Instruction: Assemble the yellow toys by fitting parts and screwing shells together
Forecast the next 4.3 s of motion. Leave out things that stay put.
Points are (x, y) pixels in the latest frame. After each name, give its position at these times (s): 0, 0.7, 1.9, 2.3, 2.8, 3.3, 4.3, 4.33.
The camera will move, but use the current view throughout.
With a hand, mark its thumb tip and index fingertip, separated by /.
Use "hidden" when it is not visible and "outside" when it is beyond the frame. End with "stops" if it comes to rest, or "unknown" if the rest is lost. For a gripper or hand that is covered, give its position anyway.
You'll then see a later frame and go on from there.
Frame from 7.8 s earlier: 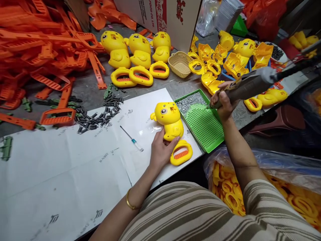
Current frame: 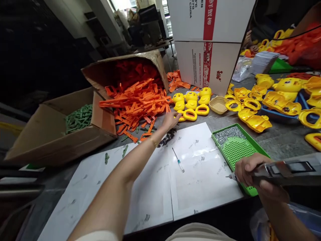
grey electric screwdriver: (283, 171) outside (291, 122) (291, 121) (289, 148) (272, 140) (311, 149) (311, 142)
yellow duck toy with ring handle: (191, 105) (206, 153) (215, 178) (214, 183) (216, 184) (216, 183) (214, 179) (213, 179)
left hand: (179, 116)/(178, 119) (199, 168)/(197, 168) (218, 179)/(211, 176) (219, 182)/(209, 167) (222, 183)/(214, 170) (223, 185)/(214, 168) (221, 180)/(207, 159) (220, 179)/(207, 159)
right hand: (266, 186)/(250, 171) (291, 155)/(293, 147) (260, 125)/(261, 124) (260, 125)/(262, 125) (279, 151)/(274, 145) (252, 148)/(251, 139) (267, 153)/(264, 144) (267, 153)/(264, 144)

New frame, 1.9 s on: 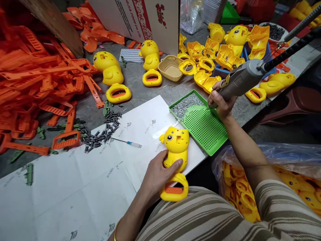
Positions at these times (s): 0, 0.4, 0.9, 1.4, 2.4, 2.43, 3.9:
grey electric screwdriver: (240, 82) (240, 81) (246, 122) (226, 114) (259, 112) (259, 104) (247, 131)
left hand: (181, 158)/(175, 155) (182, 159)/(172, 147) (185, 160)/(177, 149) (186, 161)/(177, 146) (183, 159)/(168, 140) (182, 158)/(168, 140) (184, 155)/(173, 140)
right hand: (213, 90)/(214, 89) (212, 90)/(215, 90) (234, 128)/(229, 120) (202, 130)/(202, 116) (220, 126)/(217, 113) (220, 126)/(217, 113) (219, 148)/(215, 133)

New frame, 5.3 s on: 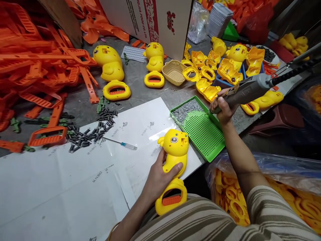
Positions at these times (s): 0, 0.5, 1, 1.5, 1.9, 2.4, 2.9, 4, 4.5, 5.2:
grey electric screwdriver: (246, 92) (259, 93) (221, 144) (215, 132) (244, 107) (263, 90) (246, 90) (236, 150) (251, 164) (223, 95)
yellow duck toy with ring handle: (174, 166) (175, 166) (177, 165) (176, 165) (174, 168) (172, 163) (173, 163) (172, 157) stops
left hand: (182, 161)/(170, 145) (182, 161)/(172, 145) (185, 162)/(175, 147) (184, 162)/(175, 148) (182, 162)/(172, 145) (182, 161)/(170, 145) (182, 163)/(169, 145) (181, 159)/(168, 144) (176, 159)/(163, 142) (178, 162)/(164, 141)
right hand: (220, 97)/(220, 95) (226, 99)/(226, 95) (207, 155)/(203, 145) (174, 155)/(182, 148) unknown

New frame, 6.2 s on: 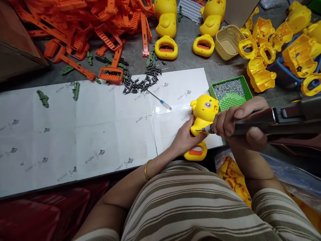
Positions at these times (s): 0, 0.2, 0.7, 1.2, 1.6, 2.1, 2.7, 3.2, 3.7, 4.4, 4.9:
grey electric screwdriver: (276, 122) (274, 122) (312, 138) outside (303, 73) (296, 74) (309, 144) (299, 131) (297, 131) (310, 78) (298, 73)
yellow duck toy with ring handle: (201, 125) (201, 125) (200, 127) (199, 125) (198, 123) (199, 122) (198, 110) stops
left hand: (207, 134)/(201, 116) (207, 134)/(202, 117) (204, 134)/(202, 124) (203, 129)/(197, 115) (204, 129)/(195, 117) (204, 128)/(197, 118) (202, 119)/(193, 106) stops

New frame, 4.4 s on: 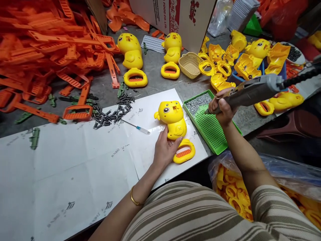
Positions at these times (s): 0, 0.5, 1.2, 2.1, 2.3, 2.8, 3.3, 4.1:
grey electric screwdriver: (249, 92) (240, 89) (243, 168) (273, 118) (250, 85) (244, 81) (231, 157) (225, 164)
left hand: (181, 136)/(171, 125) (181, 137)/(172, 125) (185, 134)/(174, 124) (181, 134)/(172, 124) (181, 134)/(172, 123) (181, 135)/(172, 123) (185, 137)/(179, 127) (184, 138)/(178, 129)
right hand: (221, 98)/(219, 96) (212, 97)/(212, 94) (221, 183)/(213, 165) (230, 129)/(225, 120) (222, 92)/(221, 90) (217, 90)/(217, 87) (208, 171)/(203, 156) (203, 177)/(198, 162)

